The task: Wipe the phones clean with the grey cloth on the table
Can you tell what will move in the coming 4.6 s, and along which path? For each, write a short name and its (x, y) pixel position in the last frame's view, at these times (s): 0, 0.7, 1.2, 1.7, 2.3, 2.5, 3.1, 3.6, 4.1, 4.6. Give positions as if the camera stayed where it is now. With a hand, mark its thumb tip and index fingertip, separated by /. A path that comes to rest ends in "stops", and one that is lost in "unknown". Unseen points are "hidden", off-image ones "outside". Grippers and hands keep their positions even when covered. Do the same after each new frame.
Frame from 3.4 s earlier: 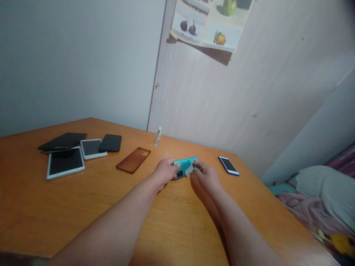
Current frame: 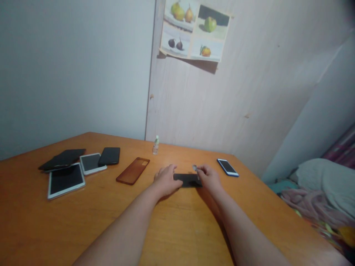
small grey cloth: (196, 170) (191, 178) (196, 176) (194, 176) (191, 177) hidden hidden hidden hidden hidden
left hand: (180, 183)/(177, 168) (181, 189)/(179, 172) (180, 189)/(178, 174) (182, 189)/(179, 173) (180, 191)/(177, 169) (180, 187)/(177, 168) (180, 190)/(178, 171) (181, 191)/(178, 176) (182, 192)/(178, 180) (181, 191)/(178, 182)
right hand: (199, 171)/(196, 172) (193, 176)/(193, 178) (200, 175)/(197, 173) (186, 181)/(183, 180) (188, 177)/(187, 178) (179, 183)/(173, 177) (189, 178)/(188, 176) (192, 179)/(191, 178) (190, 185)/(190, 183) (183, 189)/(182, 184)

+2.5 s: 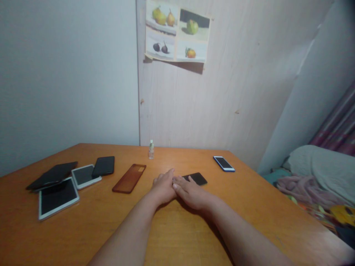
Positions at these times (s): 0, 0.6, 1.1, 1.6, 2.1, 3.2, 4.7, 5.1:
left hand: (179, 189)/(174, 170) (179, 192)/(175, 174) (181, 193)/(176, 179) (181, 194)/(177, 183) (180, 193)/(176, 184) (180, 194)/(177, 178) stops
right hand: (177, 185)/(171, 180) (187, 179)/(186, 177) (190, 180)/(189, 178) (188, 186)/(189, 184) (182, 191)/(181, 186) (185, 179)/(184, 177) (179, 185)/(176, 180) (190, 178)/(190, 175)

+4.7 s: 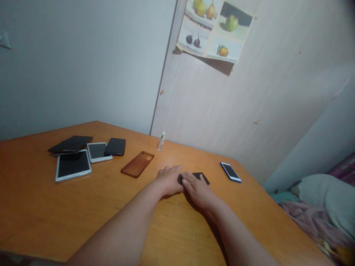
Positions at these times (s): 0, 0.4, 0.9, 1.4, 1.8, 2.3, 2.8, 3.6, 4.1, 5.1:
right hand: (184, 181)/(181, 175) (195, 177)/(195, 174) (187, 180)/(185, 175) (184, 185)/(181, 180) (191, 185)/(192, 185) (187, 188)/(185, 186) (187, 183)/(184, 179) (184, 180)/(180, 179) (187, 182)/(184, 178) (197, 181)/(195, 183)

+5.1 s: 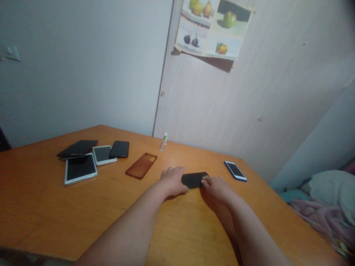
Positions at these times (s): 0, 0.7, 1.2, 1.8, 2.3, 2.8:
teal-backed smartphone: (194, 180) (193, 180) (194, 180) (197, 180) (204, 181) (209, 186)
small grey cloth: hidden (200, 178) (200, 179) (188, 182) (187, 181) (188, 187)
left hand: (188, 191)/(186, 173) (187, 190)/(186, 172) (188, 190)/(186, 173) (187, 191)/(185, 174) (184, 176)/(180, 171) (173, 181)/(169, 181)
right hand: (201, 181)/(199, 183) (200, 177)/(197, 179) (199, 177)/(196, 178) (194, 183)/(189, 180) (193, 179)/(188, 179) (188, 181)/(196, 192)

